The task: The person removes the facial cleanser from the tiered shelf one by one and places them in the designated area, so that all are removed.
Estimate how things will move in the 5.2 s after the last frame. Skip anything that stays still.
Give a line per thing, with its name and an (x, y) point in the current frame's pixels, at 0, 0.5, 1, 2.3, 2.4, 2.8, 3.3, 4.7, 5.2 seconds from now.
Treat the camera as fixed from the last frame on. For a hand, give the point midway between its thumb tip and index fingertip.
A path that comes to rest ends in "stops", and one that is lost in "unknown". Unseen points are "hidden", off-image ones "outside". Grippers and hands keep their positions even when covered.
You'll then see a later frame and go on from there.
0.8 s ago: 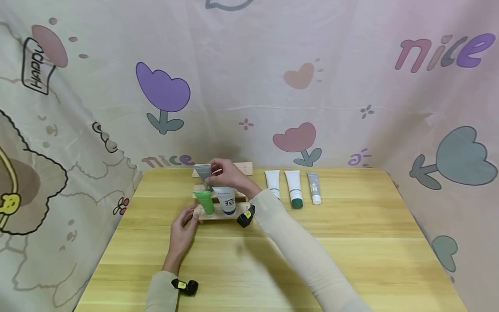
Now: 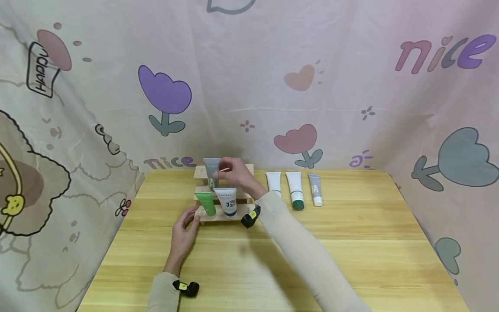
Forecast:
gray cleanser tube with white cap: (213, 172) (225, 163) (239, 167) (261, 194) (262, 194) (264, 202) (270, 209) (280, 235) (279, 236)
right hand: (207, 173) (221, 156) (236, 157) (257, 181) (257, 184) (260, 195) (268, 208) (276, 232) (273, 232)

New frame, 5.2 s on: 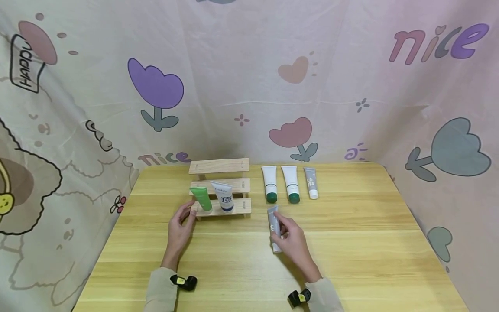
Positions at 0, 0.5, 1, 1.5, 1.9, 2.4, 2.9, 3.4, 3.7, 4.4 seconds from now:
right hand: (269, 225) (269, 226) (271, 228) (272, 227) (275, 223) (266, 215) (250, 208) (237, 204) (231, 202) (220, 199)

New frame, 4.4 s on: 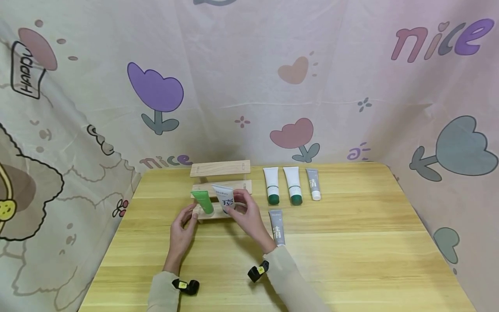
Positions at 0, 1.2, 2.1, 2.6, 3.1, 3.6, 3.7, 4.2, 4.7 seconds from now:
white and blue cleanser tube: (226, 199) (227, 200) (235, 205) (244, 211) (252, 217) (260, 223) (262, 224) (270, 226) (281, 229)
right hand: (222, 202) (222, 203) (233, 205) (242, 210) (251, 215) (260, 219) (263, 220) (271, 223) (282, 226)

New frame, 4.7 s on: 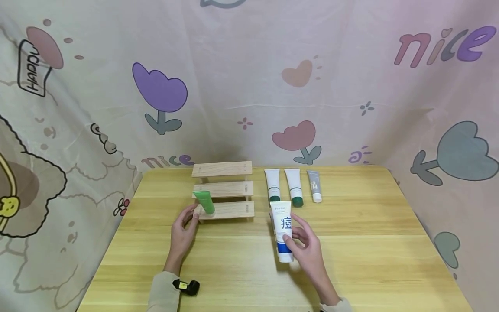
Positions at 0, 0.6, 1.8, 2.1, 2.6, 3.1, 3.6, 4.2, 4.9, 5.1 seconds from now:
white and blue cleanser tube: (283, 231) (294, 236) (299, 235) stops
right hand: (283, 228) (295, 230) (298, 229) (300, 230) (305, 230) (297, 222) (276, 217) (253, 215) (224, 208) (217, 207)

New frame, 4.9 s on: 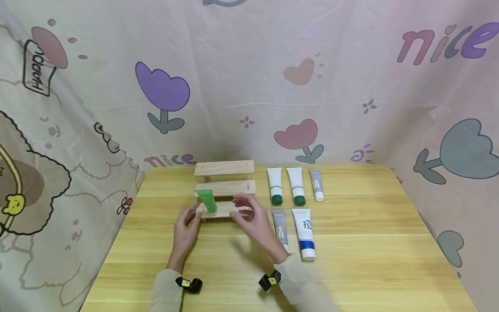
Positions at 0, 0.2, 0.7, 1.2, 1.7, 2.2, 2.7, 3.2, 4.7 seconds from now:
light green cleanser tube: (208, 200) (208, 200) (208, 200) (207, 201) (211, 199) (219, 201) (237, 209) (252, 212) (313, 224)
right hand: (226, 206) (220, 205) (208, 203) (203, 205) (205, 204) (215, 203) (234, 209) (250, 212) (315, 224)

